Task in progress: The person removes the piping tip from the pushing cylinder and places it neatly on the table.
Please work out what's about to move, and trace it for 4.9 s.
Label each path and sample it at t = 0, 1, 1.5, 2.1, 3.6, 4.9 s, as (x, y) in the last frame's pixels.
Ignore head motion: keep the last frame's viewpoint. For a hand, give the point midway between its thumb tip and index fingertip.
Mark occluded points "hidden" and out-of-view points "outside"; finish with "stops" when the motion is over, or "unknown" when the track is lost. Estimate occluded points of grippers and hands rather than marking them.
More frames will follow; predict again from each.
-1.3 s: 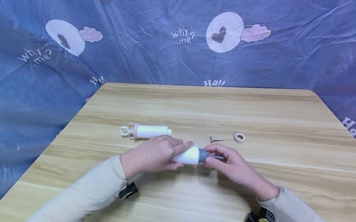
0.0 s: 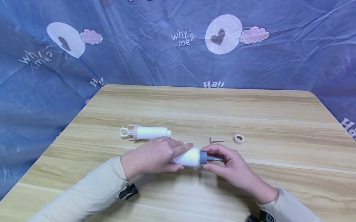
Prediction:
white piping cylinder with gray cap: (183, 157) (182, 157) (181, 156) (180, 156) (163, 160) (149, 159)
left hand: (191, 158) (191, 157) (191, 158) (191, 158) (174, 161) (159, 161)

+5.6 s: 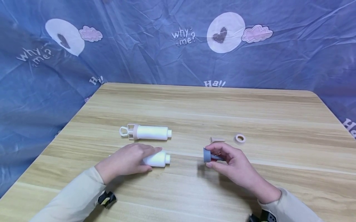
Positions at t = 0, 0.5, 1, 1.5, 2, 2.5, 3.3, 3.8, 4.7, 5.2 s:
gray screw collar ring: (207, 155) (207, 156) (206, 156) (204, 156) (203, 156) (202, 154) (196, 150) (198, 152) (202, 154) (203, 154)
gray piping tip: (217, 157) (217, 158) (216, 158) (214, 160) (213, 159) (213, 157) (208, 152) (208, 152) (197, 155) (196, 155)
left hand: (158, 161) (160, 161) (175, 155) (199, 158) (205, 160) (204, 156) (198, 152) (200, 154) (203, 156) (204, 156)

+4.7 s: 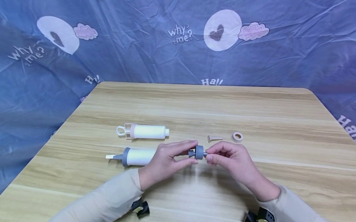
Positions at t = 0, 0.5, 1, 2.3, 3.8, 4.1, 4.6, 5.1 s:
gray screw collar ring: (199, 152) (201, 153) (201, 153) (201, 153) (232, 150) (238, 152) (244, 153) (242, 155)
gray piping tip: (194, 154) (193, 154) (194, 154) (193, 154) (213, 152) (218, 154) stops
left hand: (201, 154) (202, 155) (203, 155) (202, 156) (220, 153) (225, 154) stops
right hand: (211, 157) (210, 157) (212, 159) (208, 155) (237, 151) (244, 153) (249, 153) (245, 154)

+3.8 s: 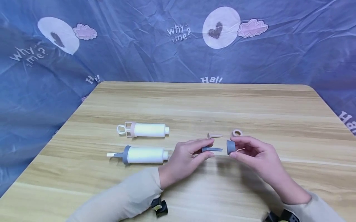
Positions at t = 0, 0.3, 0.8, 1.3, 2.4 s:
gray screw collar ring: (231, 147) (237, 149) (244, 150) stops
gray piping tip: (212, 149) (217, 151) stops
left hand: (219, 150) (224, 151) (227, 151) (227, 153) (226, 154)
right hand: (236, 147) (243, 150) (248, 150) (244, 151) (243, 150)

